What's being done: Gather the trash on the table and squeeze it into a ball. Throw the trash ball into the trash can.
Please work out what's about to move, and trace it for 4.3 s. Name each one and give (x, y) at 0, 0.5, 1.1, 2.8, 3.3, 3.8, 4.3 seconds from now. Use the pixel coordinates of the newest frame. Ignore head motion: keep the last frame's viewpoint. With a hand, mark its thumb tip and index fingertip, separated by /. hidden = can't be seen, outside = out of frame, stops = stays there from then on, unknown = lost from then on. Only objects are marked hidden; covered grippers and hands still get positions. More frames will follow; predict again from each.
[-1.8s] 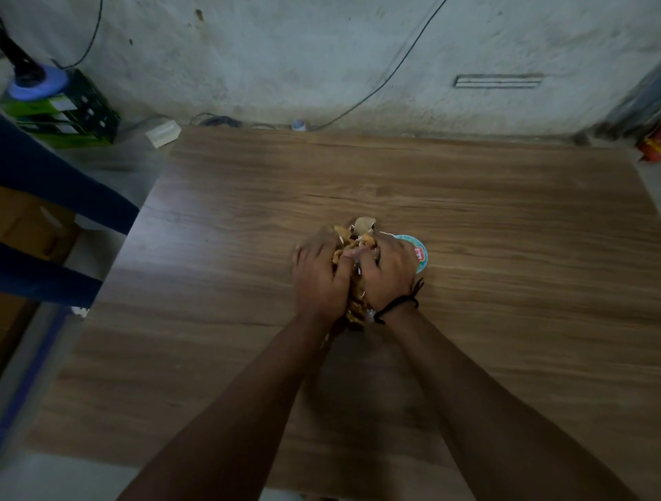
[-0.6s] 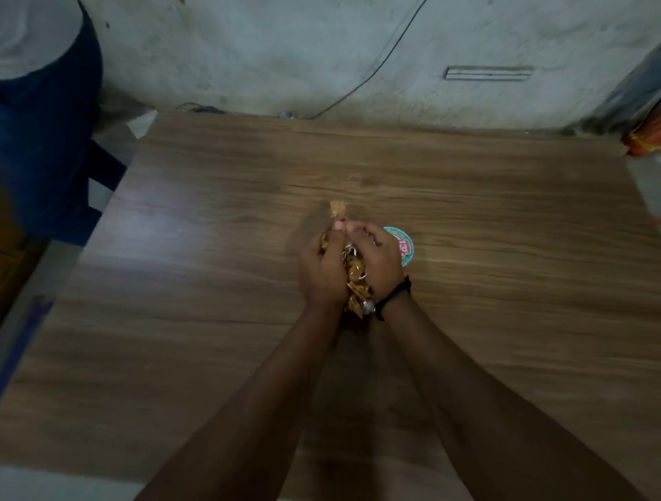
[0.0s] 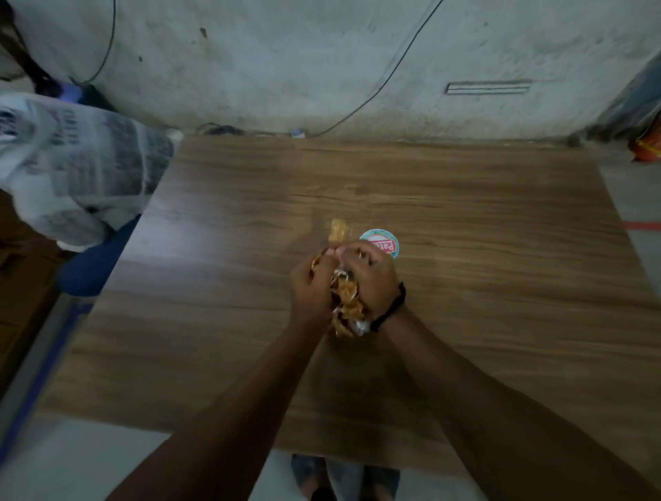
bunch of brown and white crumpled trash: (347, 294) (334, 315) (370, 238) outside outside outside outside
left hand: (334, 255)/(347, 256) (321, 279)/(323, 269) (359, 179)/(358, 168) outside outside outside outside
right hand: (338, 251)/(333, 253) (322, 277)/(318, 276) (362, 175)/(355, 175) outside outside outside outside

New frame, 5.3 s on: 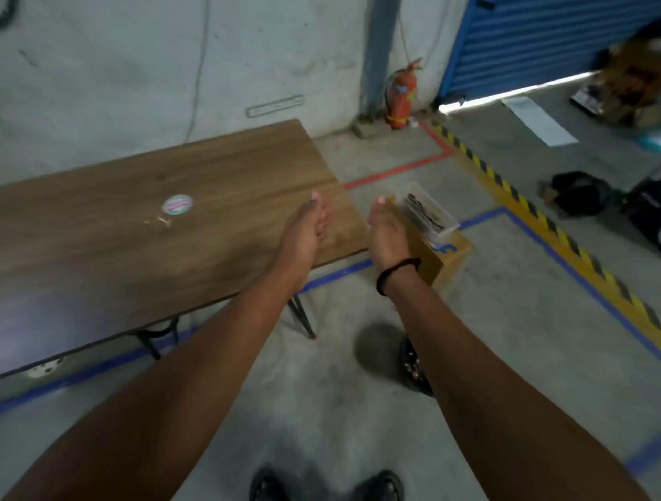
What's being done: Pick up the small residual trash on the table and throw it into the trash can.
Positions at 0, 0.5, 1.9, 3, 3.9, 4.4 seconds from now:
small white trash scraps: (161, 220) (161, 220) (161, 220) (161, 220) (152, 236) (151, 234)
left hand: (314, 195)/(330, 200) (22, 178)/(60, 179) (78, 206)/(99, 216) (108, 192)/(130, 202) (147, 240)/(152, 243) (147, 233)/(153, 234)
right hand: (378, 197)/(368, 202) (153, 165)/(166, 170) (139, 230)/(145, 225) (175, 208)/(176, 200) (181, 244)/(177, 237) (186, 235)/(182, 228)

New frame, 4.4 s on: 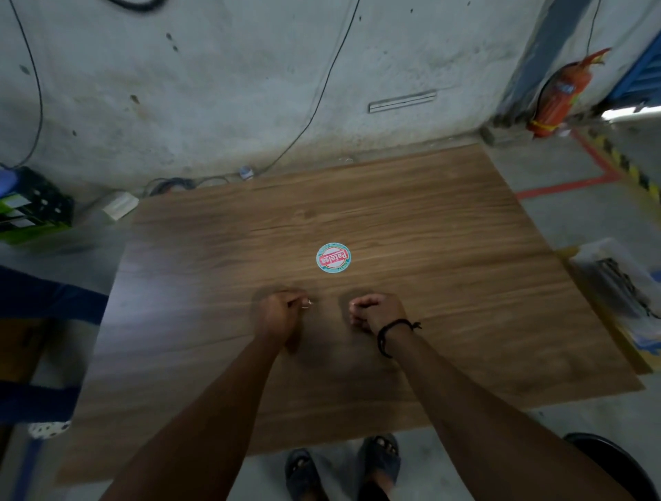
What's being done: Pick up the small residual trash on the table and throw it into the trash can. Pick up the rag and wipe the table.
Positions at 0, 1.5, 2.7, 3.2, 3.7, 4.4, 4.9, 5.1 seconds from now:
small white trash scraps: (308, 304) (334, 304) (615, 435) hidden hidden hidden hidden hidden
left hand: (303, 301)/(306, 298) (324, 307)/(332, 313) (605, 457)/(614, 448) outside (603, 478)/(598, 473) outside outside outside
right hand: (349, 313)/(351, 308) (338, 311)/(339, 302) (619, 440)/(629, 435) outside (602, 500)/(595, 497) outside outside outside

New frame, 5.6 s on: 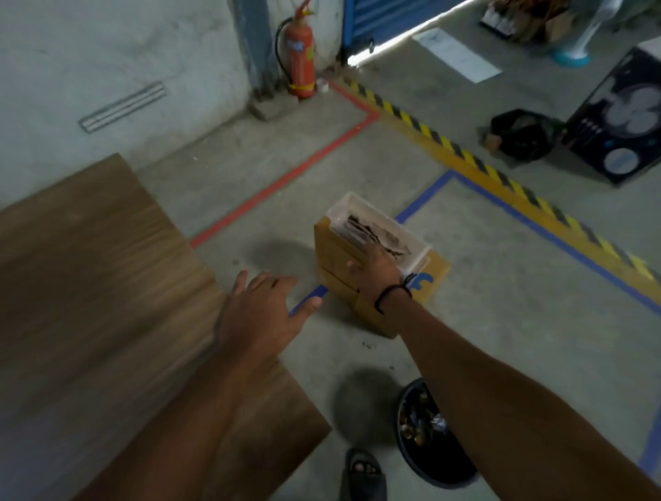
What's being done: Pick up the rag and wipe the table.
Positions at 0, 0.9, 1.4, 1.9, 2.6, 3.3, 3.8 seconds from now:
gray-brown rag with dark stripes: (377, 236) (361, 233) (363, 233) (337, 214) (186, 355) (187, 366) (248, 430)
left hand: (318, 296)/(295, 281) (314, 290)/(295, 276) (318, 295)/(298, 281) (312, 292)/(293, 289) outside/(13, 499) outside outside
right hand: (349, 262)/(364, 246) (357, 240)/(368, 242) (360, 239)/(367, 243) (343, 220)/(344, 234) (205, 361)/(215, 343) (198, 398)/(195, 353) (232, 477)/(234, 406)

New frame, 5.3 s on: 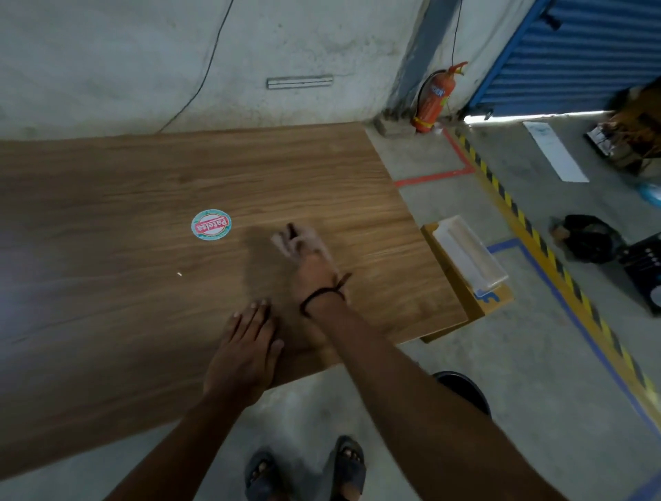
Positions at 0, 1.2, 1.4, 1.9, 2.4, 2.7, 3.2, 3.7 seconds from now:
gray-brown rag with dark stripes: (303, 249) (397, 182) (380, 204) (319, 155) (303, 183) (296, 150) (289, 168) (371, 143)
left hand: (277, 339)/(272, 321) (261, 293)/(258, 288) (227, 255)/(219, 254) (216, 254)/(210, 250) stops
right hand: (298, 264)/(298, 245) (396, 185)/(398, 177) (360, 202)/(371, 194) (316, 163)/(319, 150) (284, 188)/(291, 181) (285, 168)/(288, 162) (275, 159)/(289, 162) (361, 133)/(356, 142)

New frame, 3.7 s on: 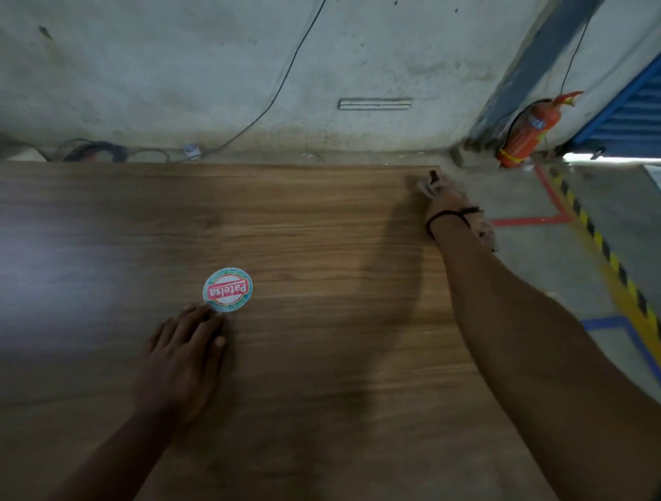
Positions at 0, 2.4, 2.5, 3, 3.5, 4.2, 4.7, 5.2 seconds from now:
gray-brown rag with dark stripes: (452, 201) (162, 167) (137, 167) outside (56, 203) (298, 202) (367, 199) (389, 211)
left hand: (219, 336)/(218, 322) outside/(1, 305) outside/(2, 304) outside/(0, 304) outside/(2, 304) (35, 308)/(40, 290) (151, 347)/(151, 335) (145, 344)/(154, 332)
right hand: (441, 187)/(432, 196) (130, 184)/(145, 173) (98, 171)/(132, 171) outside (62, 189)/(64, 215) (309, 209)/(298, 205) (368, 204)/(355, 189) (389, 217)/(385, 204)

